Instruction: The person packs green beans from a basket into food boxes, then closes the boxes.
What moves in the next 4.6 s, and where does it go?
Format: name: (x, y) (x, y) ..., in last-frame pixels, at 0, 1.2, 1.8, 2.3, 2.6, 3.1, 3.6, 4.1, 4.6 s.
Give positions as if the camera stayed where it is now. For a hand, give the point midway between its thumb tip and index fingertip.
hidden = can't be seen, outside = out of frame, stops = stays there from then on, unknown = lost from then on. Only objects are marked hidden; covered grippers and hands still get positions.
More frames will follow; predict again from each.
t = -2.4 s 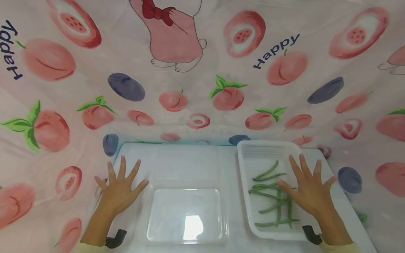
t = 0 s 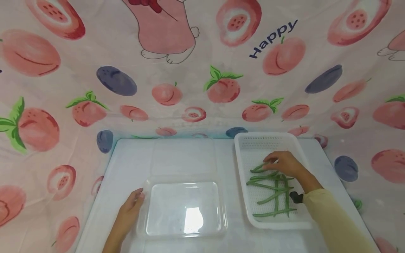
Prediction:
green bean: (265, 169) (264, 170) (266, 170) (266, 171) (266, 170) (266, 170) (263, 166) (250, 164) (233, 170)
right hand: (264, 165) (260, 170) (261, 171) (262, 171) (263, 171) (263, 170) (261, 166) (248, 164) (233, 170)

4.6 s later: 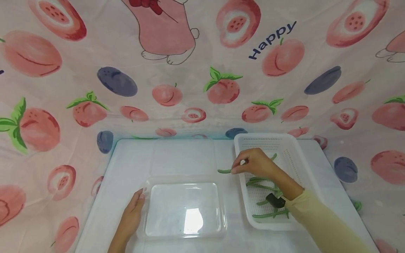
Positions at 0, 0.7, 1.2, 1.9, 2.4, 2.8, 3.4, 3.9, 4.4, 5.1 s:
green bean: (233, 170) (213, 183) (202, 197) (198, 200) (202, 215) stops
right hand: (233, 170) (213, 184) (203, 197) (199, 200) (199, 198) (205, 194) (240, 170) (257, 167) (259, 170) (258, 175)

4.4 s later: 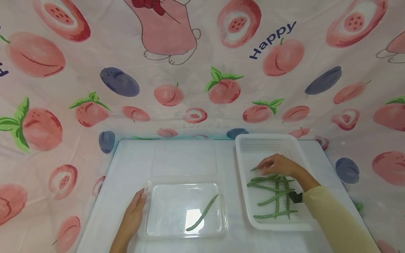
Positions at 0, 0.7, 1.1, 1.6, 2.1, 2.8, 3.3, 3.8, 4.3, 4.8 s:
green bean: (271, 179) (271, 179) (269, 180) (269, 180) (269, 177) (269, 169) (265, 166) (253, 166) (237, 169) (216, 178)
right hand: (260, 170) (260, 175) (259, 177) (261, 179) (261, 177) (261, 170) (258, 165) (246, 166) (230, 172) (210, 182)

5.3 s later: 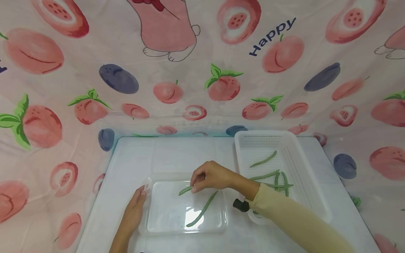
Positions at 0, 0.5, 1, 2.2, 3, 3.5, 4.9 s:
green bean: (197, 186) (193, 187) (198, 207) stops
right hand: (193, 190) (189, 191) (189, 191) (226, 171) (259, 168) (262, 176) (262, 186)

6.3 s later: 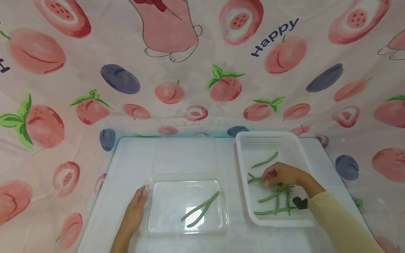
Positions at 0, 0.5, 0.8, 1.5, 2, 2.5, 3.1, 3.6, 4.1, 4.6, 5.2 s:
long green bean: (270, 183) (268, 174) (260, 172) (240, 174) (229, 179) (218, 183) (204, 190) (200, 192) (197, 192) (200, 221) (200, 221)
right hand: (265, 182) (264, 171) (256, 169) (235, 173) (226, 178) (215, 182) (200, 189) (196, 193) (194, 191) (199, 187) (222, 173)

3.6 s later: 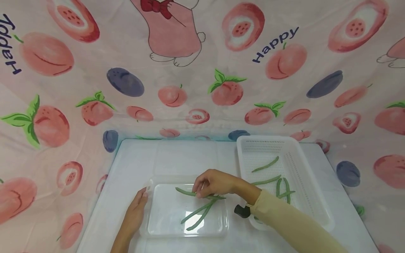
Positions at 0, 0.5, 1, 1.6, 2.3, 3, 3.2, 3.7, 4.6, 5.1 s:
long green bean: (200, 195) (198, 194) (200, 223) stops
right hand: (197, 195) (195, 193) (199, 189) (222, 175) (251, 169) (259, 176) (260, 177) (258, 179) (260, 184) (261, 183)

